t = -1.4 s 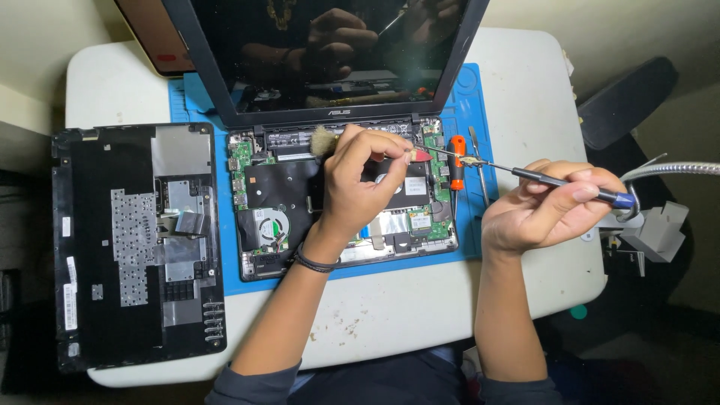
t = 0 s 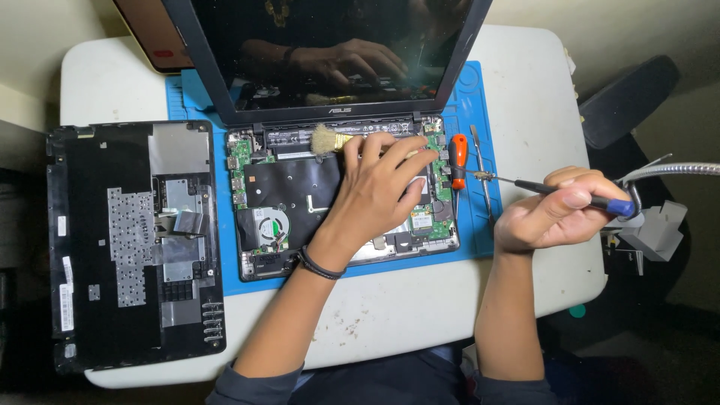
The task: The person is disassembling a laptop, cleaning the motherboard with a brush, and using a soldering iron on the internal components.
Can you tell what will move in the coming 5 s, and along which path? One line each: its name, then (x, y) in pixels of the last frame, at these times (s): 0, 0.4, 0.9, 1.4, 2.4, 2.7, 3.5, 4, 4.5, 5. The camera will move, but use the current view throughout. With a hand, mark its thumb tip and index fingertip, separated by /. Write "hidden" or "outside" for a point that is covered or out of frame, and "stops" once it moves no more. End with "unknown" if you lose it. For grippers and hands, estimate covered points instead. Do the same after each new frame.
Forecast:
blue-capped precision screwdriver: (540, 188) (527, 189) (520, 184) (529, 189) (519, 172) (516, 169) (506, 161) stops
left hand: (415, 176)/(433, 159) (421, 185)/(441, 172) (424, 191)/(438, 177) (422, 189)/(430, 180) (434, 186)/(435, 177) (433, 179)/(434, 171) (429, 168)/(431, 165) (429, 170)/(432, 165) (431, 170)/(431, 165) (421, 163)/(427, 174)
right hand: (579, 184)/(575, 183) (559, 179)/(556, 182) (549, 174)/(545, 176) (561, 183)/(559, 186) (551, 165)/(541, 163) (550, 162)/(543, 152) (546, 149)/(546, 146) (544, 148)/(544, 144) (547, 147)/(544, 144) (534, 147)/(534, 154)

